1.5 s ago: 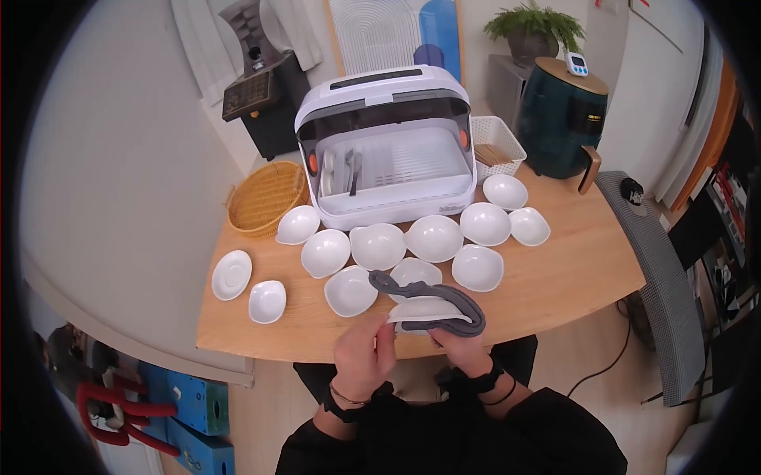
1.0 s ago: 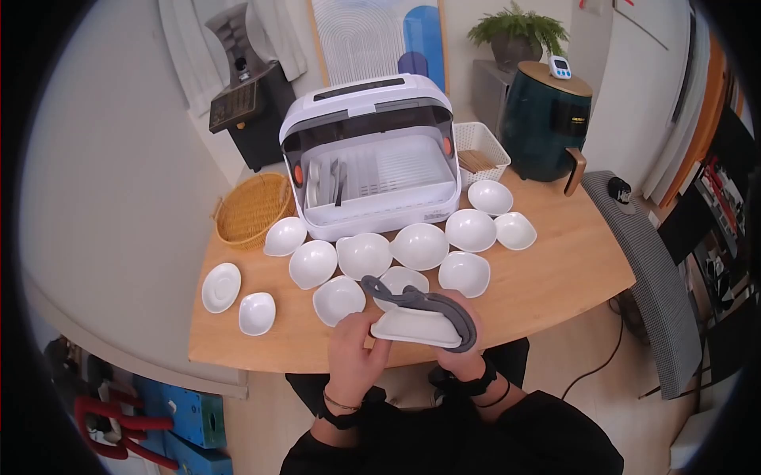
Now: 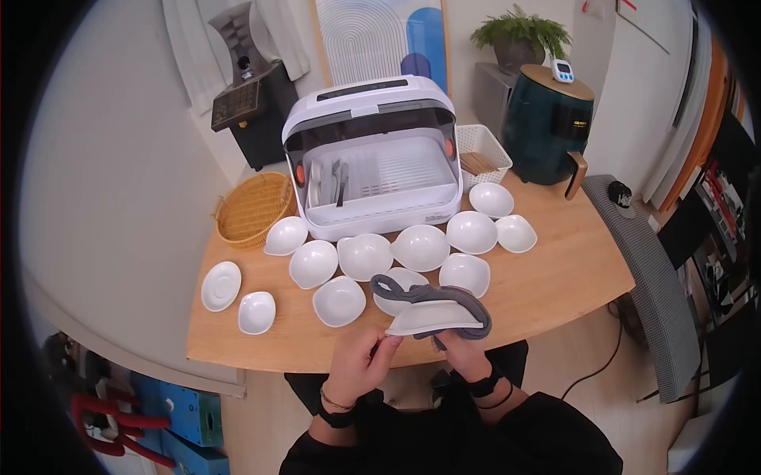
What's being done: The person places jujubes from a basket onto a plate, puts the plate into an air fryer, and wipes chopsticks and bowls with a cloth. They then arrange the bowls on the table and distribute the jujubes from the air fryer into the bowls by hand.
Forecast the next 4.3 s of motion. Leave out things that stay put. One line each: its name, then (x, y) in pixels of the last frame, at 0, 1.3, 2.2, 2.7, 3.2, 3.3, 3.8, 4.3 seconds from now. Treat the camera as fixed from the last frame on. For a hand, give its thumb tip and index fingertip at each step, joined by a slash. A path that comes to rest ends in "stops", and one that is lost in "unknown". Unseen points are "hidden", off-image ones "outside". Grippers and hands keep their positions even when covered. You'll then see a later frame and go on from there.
gray cloth: (461, 305) (441, 315) (445, 330) (455, 332) (424, 326) (415, 325) (447, 301) (434, 297)
small white squarish bowl: (432, 318) (430, 328) (446, 353) (458, 356) (396, 336) (386, 331) (267, 305) (267, 285)
left hand: (397, 337)/(394, 342) (374, 344)/(370, 343) (409, 355)/(412, 353) (389, 365)/(392, 367) (370, 344)/(367, 346) (374, 344)/(377, 351) (259, 316)/(270, 334) (258, 292)/(266, 310)
right hand: (428, 329)/(435, 291) (415, 333)/(419, 299) (418, 345)/(418, 314) (428, 342)/(422, 323) (398, 338)/(399, 314) (390, 338)/(390, 317) (434, 313)/(432, 290) (424, 310)/(423, 292)

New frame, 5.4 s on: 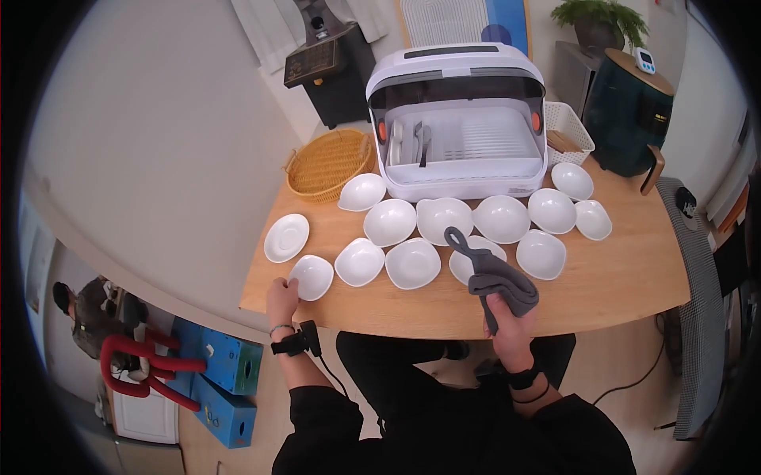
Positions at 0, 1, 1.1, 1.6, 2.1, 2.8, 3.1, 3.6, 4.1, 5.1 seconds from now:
gray cloth: (501, 279) (493, 279) (493, 280) (484, 284) (496, 297) (488, 302) (492, 296) (494, 298) (507, 295) (508, 293)
small white squarish bowl: (312, 278) (348, 263) (356, 265) (378, 274) (456, 295) (458, 294) (468, 304) (461, 299) (473, 295) (477, 302)
left hand: (296, 279)/(288, 289) (325, 265)/(329, 279) (334, 265)/(337, 279) (349, 276)/(353, 287) (420, 298)/(417, 288) (434, 300)/(437, 284) (449, 307)/(449, 294) (431, 302)/(438, 291) (467, 307)/(468, 321) (473, 318)/(470, 330)
right hand: (490, 293)/(490, 272) (484, 291)/(482, 273) (484, 293)/(482, 275) (477, 297)/(473, 282) (472, 320)/(490, 270) (473, 328)/(489, 269) (469, 316)/(479, 276) (462, 309)/(478, 280) (477, 302)/(489, 275) (479, 312)/(486, 281)

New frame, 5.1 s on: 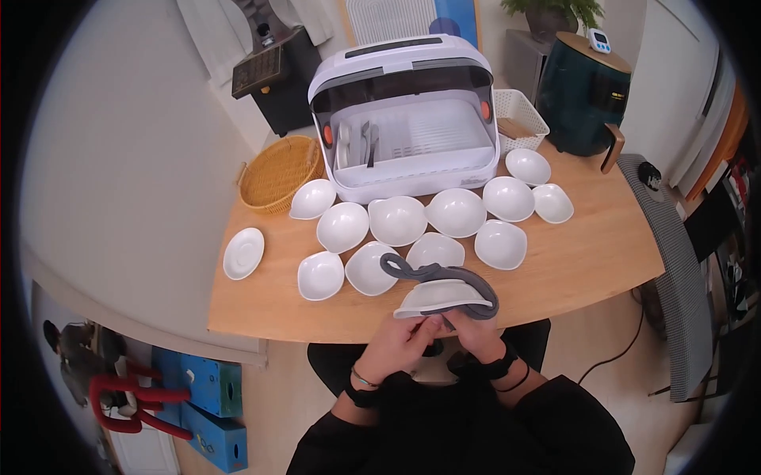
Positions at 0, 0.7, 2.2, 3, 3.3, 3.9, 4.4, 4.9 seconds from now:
gray cloth: (467, 289) (449, 291) (500, 225) (478, 283) (476, 285) (465, 292) (461, 307) (276, 296)
small white squarish bowl: (440, 299) (418, 284) (283, 242) stops
left hand: (434, 318)/(433, 330) (389, 305)/(402, 324) outside/(472, 467) (317, 294)/(310, 294) (314, 302)/(300, 303) (450, 324)/(431, 278) (458, 325)/(456, 290) (262, 320)/(255, 292)
right hand: (440, 312)/(443, 278) (440, 297)/(437, 278) (500, 235)/(490, 221) (476, 291)/(470, 276) (471, 293)/(468, 276) (460, 302)/(458, 284) (466, 316)/(454, 307) (623, 148)/(632, 143)

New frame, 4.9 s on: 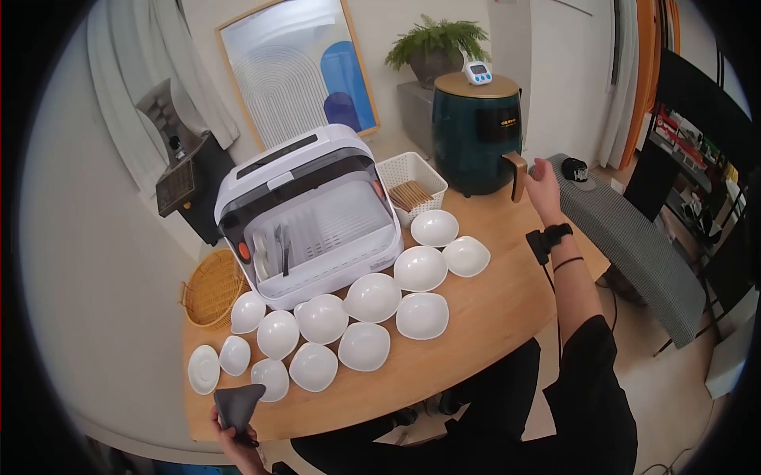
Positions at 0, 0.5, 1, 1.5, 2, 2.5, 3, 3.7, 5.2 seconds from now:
gray cloth: (238, 406) (219, 423) (219, 412) stops
dark green air fryer basket: (485, 169) (486, 169) (529, 198) (538, 237) (522, 239) stops
left hand: (232, 428)/(221, 406) (219, 440)/(214, 432) (219, 425)/(213, 423) (220, 418)/(210, 421) (224, 391)/(213, 382) (254, 319)/(253, 303) (275, 344)/(275, 327) (265, 286)/(260, 312) (261, 291)/(255, 297)
right hand: (524, 173)/(533, 163) (508, 176)/(511, 174) (572, 226)/(575, 222) (583, 276)/(584, 267) (588, 226)/(589, 217) (519, 224)/(525, 212) (511, 239)/(521, 225) (511, 232)/(522, 231) (431, 227)/(435, 224)

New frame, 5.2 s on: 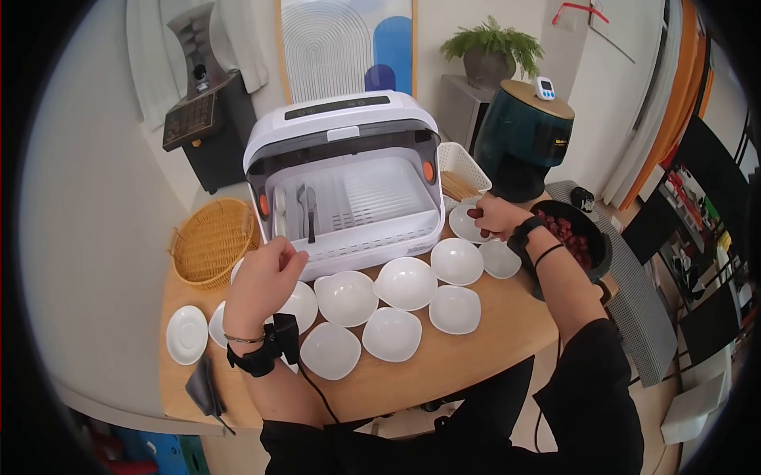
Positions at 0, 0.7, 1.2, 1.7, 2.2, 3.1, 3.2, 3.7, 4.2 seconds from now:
right hand: (479, 223)/(479, 221) (481, 195)/(485, 201) (479, 203)/(481, 200) (561, 210)/(564, 208) (540, 240)/(548, 235) (546, 248)/(549, 241) (545, 249)/(545, 241) (549, 248)/(549, 249) (556, 217)/(556, 211)

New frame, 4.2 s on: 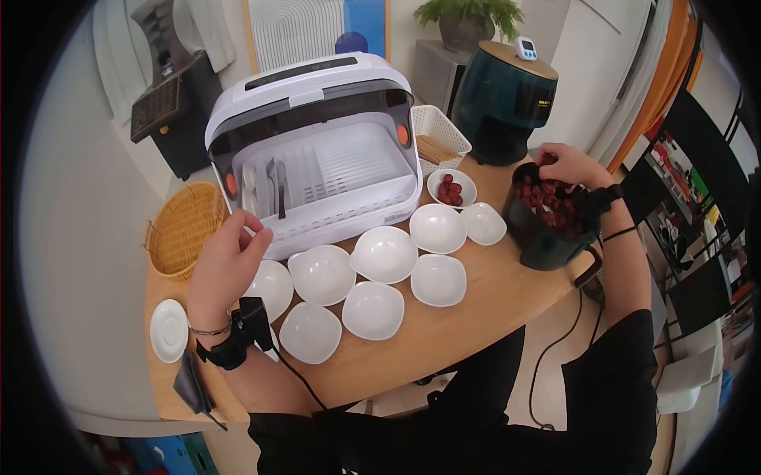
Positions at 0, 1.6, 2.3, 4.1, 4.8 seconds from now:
handful of red jujubes: (547, 164) (437, 231) stops
pair of red jujubes: hidden (450, 201) (482, 229) stops
right hand: (542, 179)/(543, 174) (432, 211)/(441, 213) (461, 202)/(478, 213) (528, 198)/(535, 183) (526, 204)/(530, 192)

